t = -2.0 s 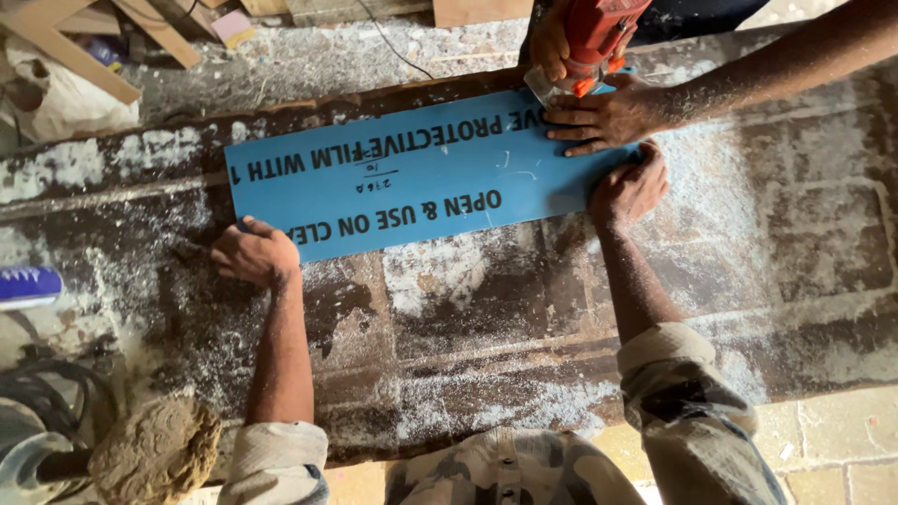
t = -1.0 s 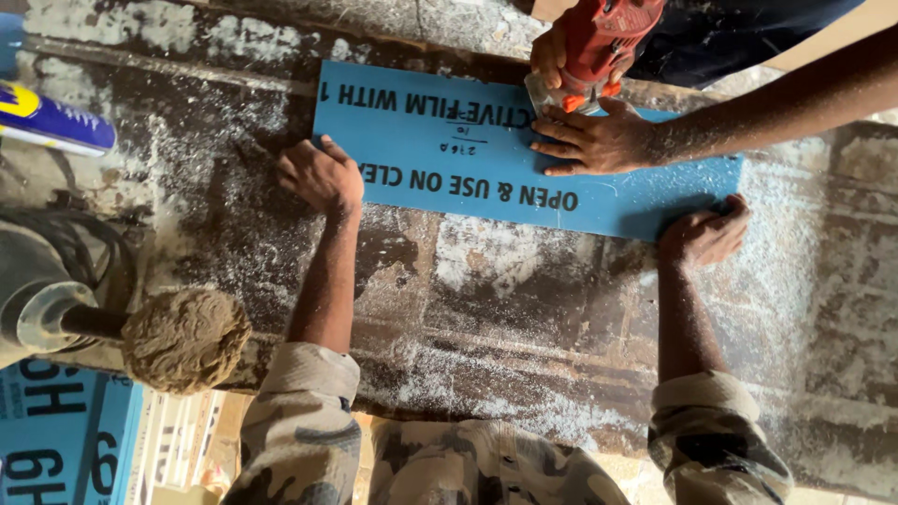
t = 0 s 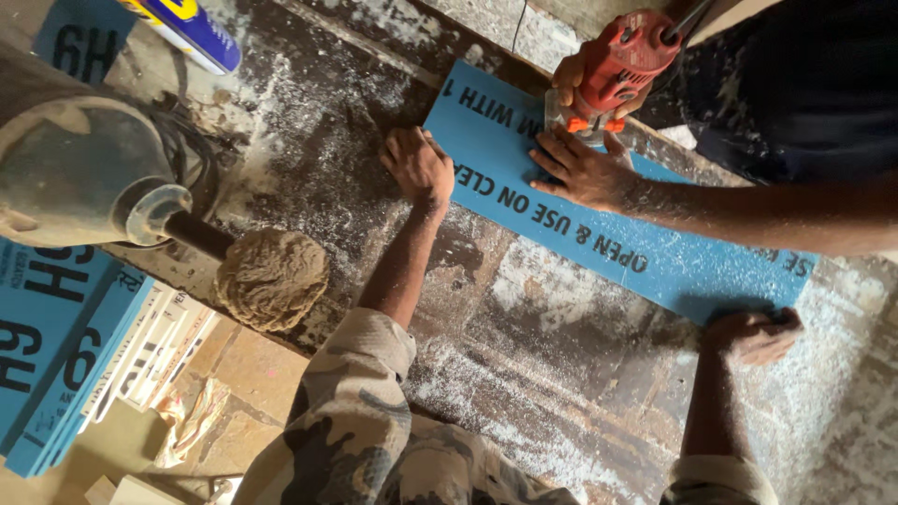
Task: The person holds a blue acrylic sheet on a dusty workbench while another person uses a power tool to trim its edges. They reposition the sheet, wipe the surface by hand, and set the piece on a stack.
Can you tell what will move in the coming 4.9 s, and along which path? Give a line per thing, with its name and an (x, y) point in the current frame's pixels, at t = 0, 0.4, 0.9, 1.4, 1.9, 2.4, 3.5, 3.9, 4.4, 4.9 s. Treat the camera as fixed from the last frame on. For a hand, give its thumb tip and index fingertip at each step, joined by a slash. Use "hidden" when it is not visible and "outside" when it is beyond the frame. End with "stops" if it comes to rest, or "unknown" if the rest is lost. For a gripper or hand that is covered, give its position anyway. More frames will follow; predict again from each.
blue acrylic sheet: (615, 196) (614, 193) (606, 190) (609, 194) (616, 191) (645, 232) (579, 298) (553, 301) (557, 287) (558, 277)
left hand: (428, 134)/(421, 134) (428, 135)/(420, 133) (427, 134)/(419, 132) (424, 134)/(417, 131) (427, 129)/(419, 131) (526, 162)/(492, 131) (553, 477)/(545, 466) (486, 413)/(484, 410) (556, 266)/(524, 224) (556, 267)/(524, 226)
right hand: (608, 115)/(552, 125) (565, 95)/(512, 110) (508, 92)/(467, 108) (470, 145)/(443, 114) (778, 295)/(790, 292) (660, 406)/(694, 408) (617, 440)/(621, 413) (580, 379)/(622, 366) (586, 312)/(626, 296) (588, 307)/(622, 290)

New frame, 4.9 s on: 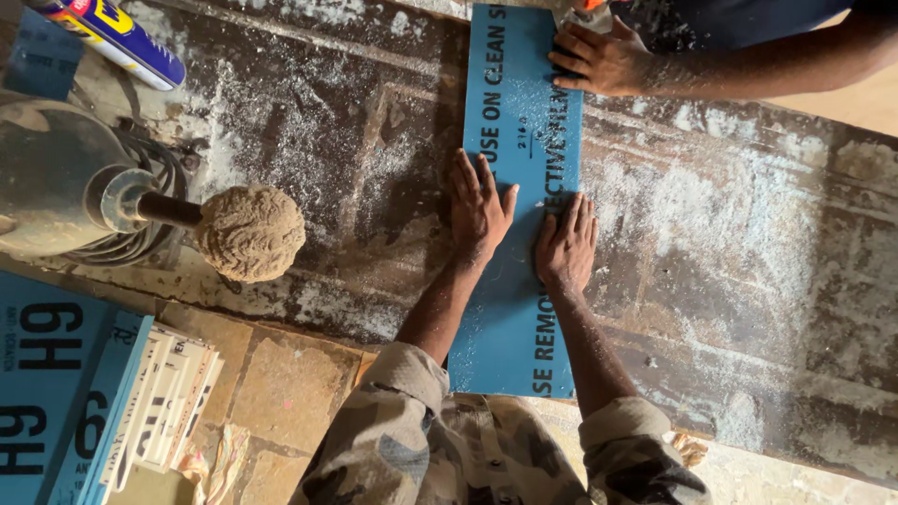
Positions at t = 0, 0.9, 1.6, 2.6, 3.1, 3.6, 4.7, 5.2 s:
blue acrylic sheet: (519, 194) (519, 195) (518, 195) (537, 172) (546, 170) (549, 153) (551, 160) (544, 158)
left hand: (515, 185)/(477, 155) (515, 183)/(479, 154) (513, 184)/(477, 153) (656, 184)/(631, 132) (659, 254)/(661, 245) (392, 192)/(340, 186) (375, 208)/(363, 219) (367, 209)/(359, 215)
right hand: (553, 213)/(581, 192) (555, 214)/(581, 192) (555, 212)/(581, 191) (704, 259)/(705, 253) (783, 210)/(788, 206) (720, 137)/(738, 132) (732, 158)/(737, 157) (734, 157)/(740, 150)

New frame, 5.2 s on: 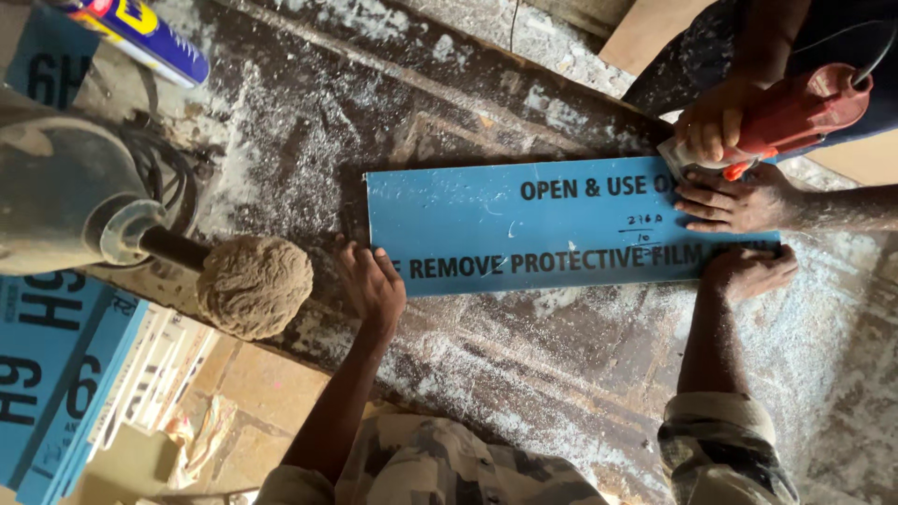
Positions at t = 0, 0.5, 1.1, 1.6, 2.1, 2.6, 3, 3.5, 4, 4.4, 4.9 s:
blue acrylic sheet: (572, 224) (571, 226) (573, 224) (568, 228) (561, 224) (562, 227) (562, 227) (565, 222) (592, 218) (622, 262) (638, 284)
left hand: (378, 249)/(368, 250) (373, 250)/(372, 254) (372, 251)/(369, 247) (374, 253)/(372, 252) (374, 253)/(375, 256) (373, 252)/(376, 259) (371, 254)/(373, 260) (376, 237)/(361, 234) (541, 157)/(529, 121) (677, 359)/(676, 301) (668, 499)/(701, 479)
right hand: (775, 249)/(784, 241) (781, 248)/(778, 242) (781, 251)/(777, 243) (627, 204)/(611, 211) (515, 192)/(474, 186) (444, 164)/(406, 198) (401, 164)/(367, 204) (625, 247)/(631, 254) (626, 372)/(674, 378) (632, 448)/(668, 444) outside

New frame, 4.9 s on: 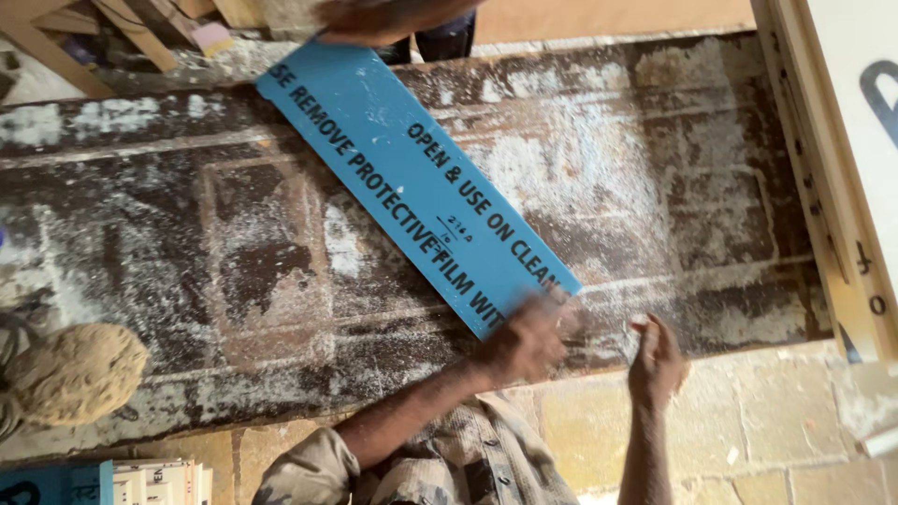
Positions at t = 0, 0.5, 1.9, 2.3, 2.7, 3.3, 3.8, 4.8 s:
blue acrylic sheet: (418, 194) (422, 191) (408, 182) (408, 183) (409, 182) (409, 183) (425, 157) (346, 134)
left hand: (551, 349)/(562, 317) (419, 203)/(364, 197) (409, 194)/(361, 187) (409, 194)/(360, 186) (409, 194)/(361, 186) (407, 193)/(358, 185) (409, 155)/(370, 132) (513, 176)/(484, 117)
right hand: (648, 324)/(646, 314) (462, 200)/(486, 167) (453, 187)/(473, 159) (454, 188)/(473, 159) (454, 188)/(473, 159) (453, 187)/(473, 159) (452, 187)/(477, 164) (559, 202)/(552, 198)

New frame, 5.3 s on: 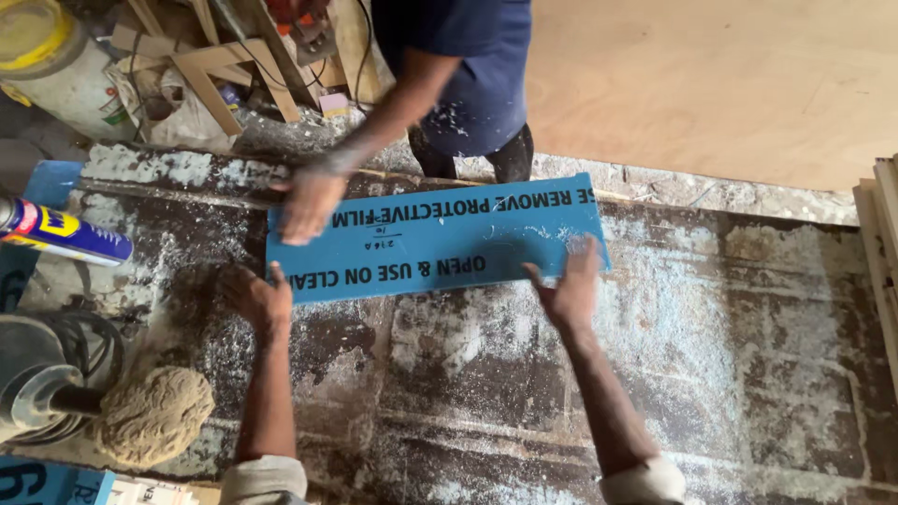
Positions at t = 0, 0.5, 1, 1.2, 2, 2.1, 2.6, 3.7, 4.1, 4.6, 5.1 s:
left hand: (280, 260)/(246, 261) (270, 261)/(247, 256) (272, 258)/(253, 255) (273, 260)/(255, 257) (273, 259)/(249, 255) (274, 259)/(250, 255) (275, 258)/(248, 254) (273, 259)/(251, 255) (273, 260)/(253, 256) (268, 263)/(253, 256) (263, 273)/(258, 271)
right hand: (529, 269)/(572, 237) (627, 247)/(634, 238) (575, 234)/(599, 221) (587, 238)/(599, 231) (590, 241)/(599, 232) (589, 241)/(598, 232) (590, 240)/(596, 229) (589, 243)/(598, 233) (588, 243)/(599, 233) (586, 245)/(599, 234) (588, 242)/(611, 232)

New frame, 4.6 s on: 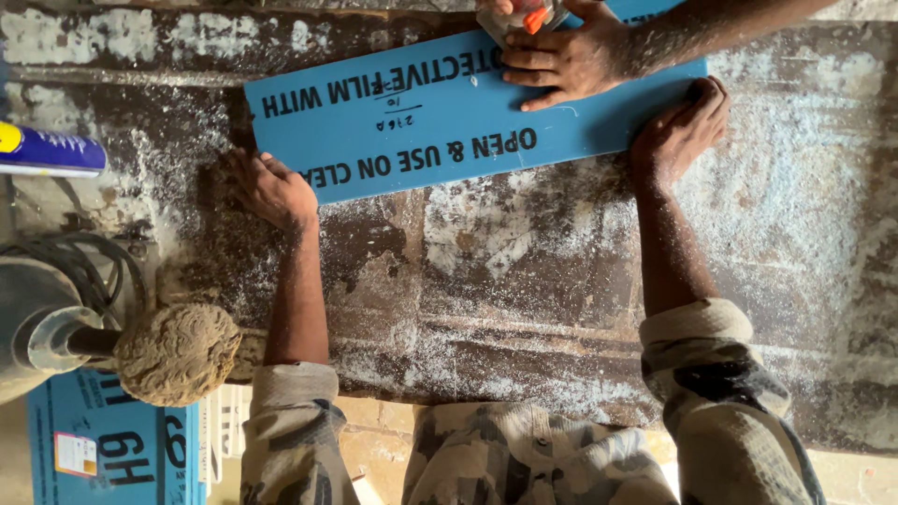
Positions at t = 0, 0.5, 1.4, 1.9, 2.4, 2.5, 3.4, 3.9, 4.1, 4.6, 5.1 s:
blue acrylic sheet: (477, 95) (482, 104) (480, 98) (478, 104) (476, 100) (472, 99) (474, 192) (481, 205) (483, 210) (497, 212) (497, 256)
left hand: (263, 154)/(244, 146) (261, 166)/(256, 163) (247, 168)/(247, 164) (246, 168)/(250, 164) (242, 172)/(249, 167) (245, 169)/(251, 168) (654, 235)/(647, 204) (644, 205)/(619, 141) (702, 363)/(726, 311) (327, 150)/(271, 145) (348, 134)/(298, 139)
right hand: (685, 99)/(705, 80) (683, 92)/(720, 73) (704, 90)/(736, 75) (702, 97)/(742, 72) (693, 97)/(702, 84) (684, 97)/(693, 84) (709, 269)/(701, 257) (768, 320)/(758, 300) (758, 248)/(767, 230) (673, 230)/(730, 201) (672, 334)/(723, 304)

